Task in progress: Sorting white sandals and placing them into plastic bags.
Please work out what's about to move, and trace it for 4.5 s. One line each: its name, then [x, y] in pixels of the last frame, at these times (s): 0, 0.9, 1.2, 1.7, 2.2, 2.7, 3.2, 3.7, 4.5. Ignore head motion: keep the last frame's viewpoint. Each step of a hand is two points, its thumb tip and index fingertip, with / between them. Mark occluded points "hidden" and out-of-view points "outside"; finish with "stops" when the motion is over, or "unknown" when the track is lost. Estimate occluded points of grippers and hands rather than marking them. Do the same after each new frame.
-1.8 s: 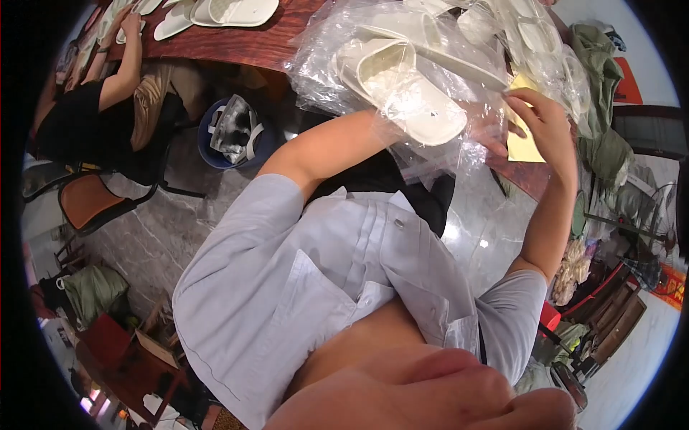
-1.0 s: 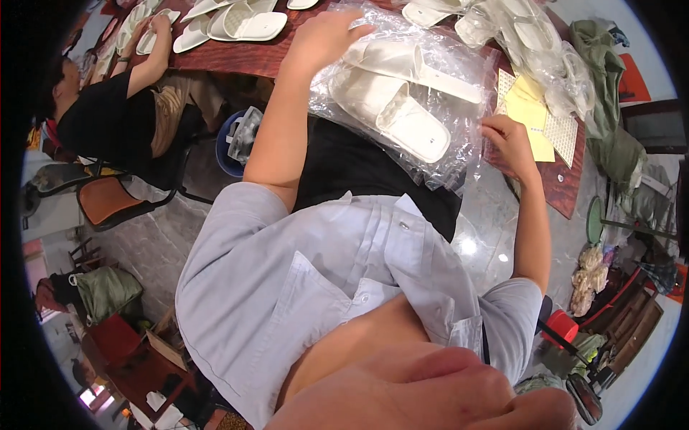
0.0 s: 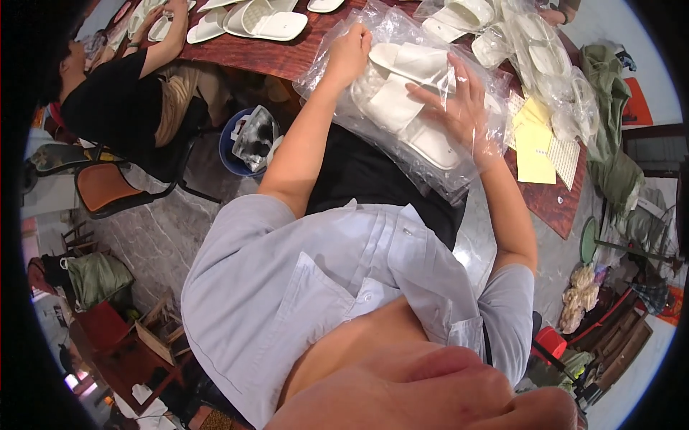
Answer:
pair of white sandals: [422, 99] [475, 124] [474, 125] [484, 133] [568, 170] [358, 109] [468, 93] [456, 102] [447, 104]
clear plastic bag: [422, 102] [417, 97] [424, 108] [414, 96] [416, 106] [462, 91] [392, 84] [401, 105] [401, 105]
left hand: [371, 35]/[367, 36] [363, 39]/[360, 41] [446, 54]/[460, 17] [452, 146]/[467, 102] [450, 148]/[467, 115] [451, 133]/[463, 105] [450, 147]/[451, 99] [409, 106]/[408, 82] [401, 97]/[416, 63]
right hand: [430, 108]/[412, 85] [486, 129]/[469, 108] [487, 133]/[471, 115] [499, 142]/[484, 120] [577, 179]/[587, 156] [387, 113]/[395, 57] [490, 109]/[483, 68] [464, 105]/[453, 74] [490, 116]/[487, 106]

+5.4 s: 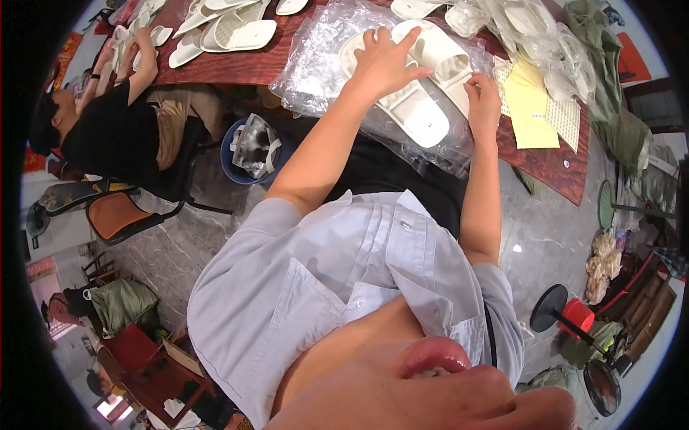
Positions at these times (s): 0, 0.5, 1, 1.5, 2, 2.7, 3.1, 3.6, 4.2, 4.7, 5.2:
pair of white sandals: [415, 75] [414, 75] [415, 77] [415, 76] [416, 77] [417, 77] [419, 75] [362, 38] hidden hidden hidden
right hand: [468, 86]/[473, 84] [468, 85]/[472, 82] [474, 85]/[477, 83] [472, 86]/[475, 82] [478, 85]/[479, 82] [480, 105]/[487, 94] [493, 98]/[488, 88] [482, 100]/[482, 88] [481, 102]/[481, 89] [477, 100]/[479, 85] [635, 237]/[636, 259]

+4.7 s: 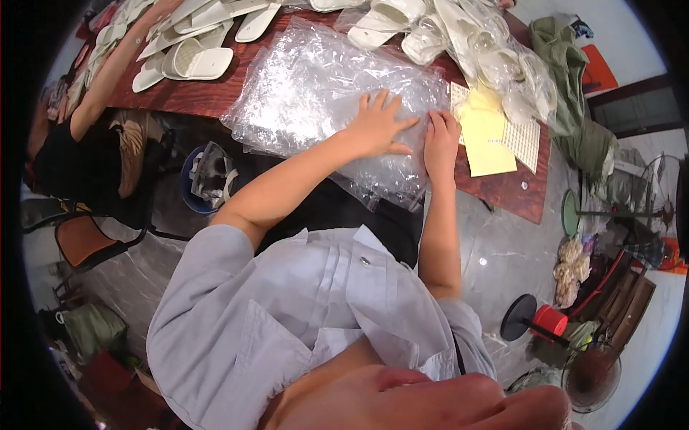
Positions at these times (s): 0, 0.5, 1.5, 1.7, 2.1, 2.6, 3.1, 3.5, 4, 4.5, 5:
pair of white sandals: hidden hidden hidden [531, 90] [521, 74] [548, 78] [521, 43] [375, 88] [366, 105] [363, 108] [360, 115]
clear plastic bag: hidden hidden hidden [533, 93] [524, 77] [553, 84] [537, 57] [389, 95] [378, 114] [370, 114] [369, 121]
left hand: [407, 153]/[416, 124] [407, 150]/[416, 120] [408, 152]/[417, 121] [412, 152]/[421, 121] [399, 156]/[408, 125] [410, 161]/[422, 128] [416, 149]/[426, 117] [419, 156]/[420, 124] [420, 143]/[427, 120] [410, 233]/[435, 223] [332, 79]/[336, 66]
right hand: [433, 129]/[435, 113] [599, 255]/[600, 276] [645, 190]/[648, 202] [635, 130]/[642, 124] [521, 70]/[537, 69] [580, 104]/[580, 101] [585, 66]/[570, 50] [456, 48]/[453, 45] [435, 93]/[429, 90] [421, 100]/[408, 94] [462, 137]/[458, 132]

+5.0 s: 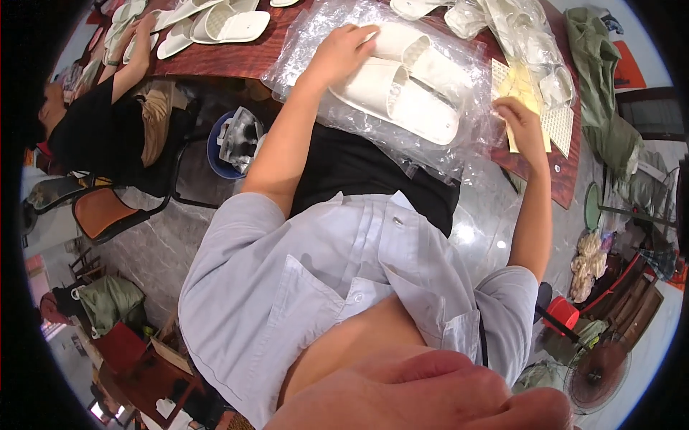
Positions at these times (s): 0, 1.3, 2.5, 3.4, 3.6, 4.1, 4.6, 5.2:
pair of white sandals: [401, 82] [430, 89] [509, 146] [462, 72] [455, 77] [447, 82] [463, 87] [455, 88]
clear plastic bag: [409, 88] [410, 89] [404, 85] [388, 76] [372, 77] [366, 70] stops
left hand: [375, 44]/[379, 32] [362, 49]/[368, 39] [448, 125]/[459, 95] [446, 123]/[444, 86] [436, 126]/[434, 93] [370, 73]/[370, 56] [445, 93]/[460, 60] [466, 81]/[477, 67]
right hand: [502, 113]/[497, 108] [438, 100]/[430, 94] [521, 151]/[515, 137] [463, 79]/[456, 65] [464, 75]/[455, 61] [462, 85]/[459, 81] [505, 120]/[505, 114] [505, 124]/[507, 118]

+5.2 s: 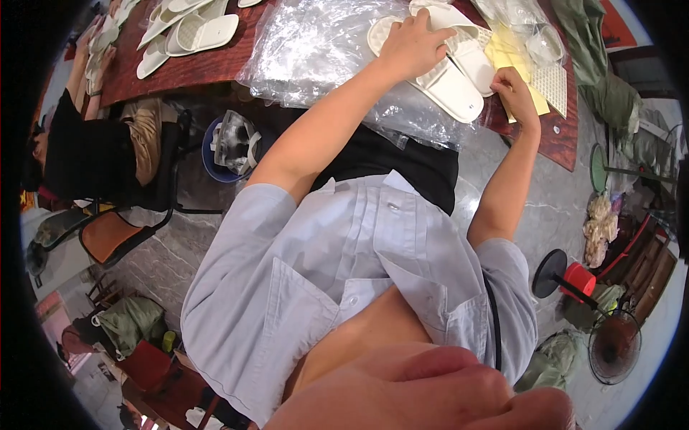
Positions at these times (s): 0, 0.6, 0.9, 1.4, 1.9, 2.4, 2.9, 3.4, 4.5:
pair of white sandals: [436, 59] [439, 57] [439, 57] [436, 58] [436, 56] [437, 56] [436, 51] [396, 10] hidden
left hand: [445, 50]/[455, 33] [443, 54]/[454, 37] [442, 51]/[452, 36] [442, 50]/[452, 35] [440, 49]/[450, 34] [443, 52]/[454, 25] [448, 32]/[439, 12] outside [431, 114]/[444, 83]
right hand: [494, 88]/[495, 83] [493, 90]/[497, 86] [499, 85]/[499, 83] [488, 83]/[493, 78] [489, 85]/[495, 76] [491, 78]/[491, 70] [501, 76]/[499, 62] [484, 80]/[489, 68] [483, 80]/[490, 67]

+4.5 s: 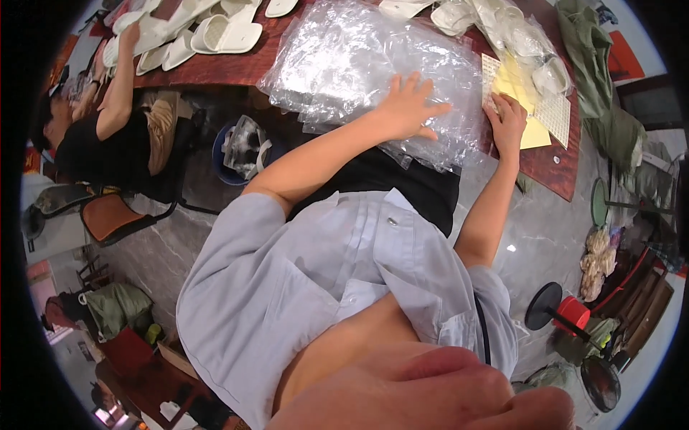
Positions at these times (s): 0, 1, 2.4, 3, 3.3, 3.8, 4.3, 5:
pair of white sandals: [541, 62] [573, 70] [406, 63] [412, 69] [417, 77] [415, 77] [390, 41] [387, 51]
clear plastic bag: [541, 62] [567, 77] [426, 81] [427, 81] [427, 91] [412, 85] [392, 50] [393, 65]
left hand: [435, 138]/[450, 109] [455, 144]/[473, 118] [441, 140]/[447, 111] [443, 177]/[473, 170] [406, 152]/[445, 123] [369, 37]/[365, 24] [334, 16]/[333, 9] [334, 15]/[329, 1]
right hand: [488, 109]/[495, 96] [573, 77]/[577, 77] [468, 39]/[461, 27] [479, 114]/[461, 88] [465, 134]/[451, 100] [449, 131]/[442, 101] [431, 80]/[419, 55] [442, 82]/[425, 76]

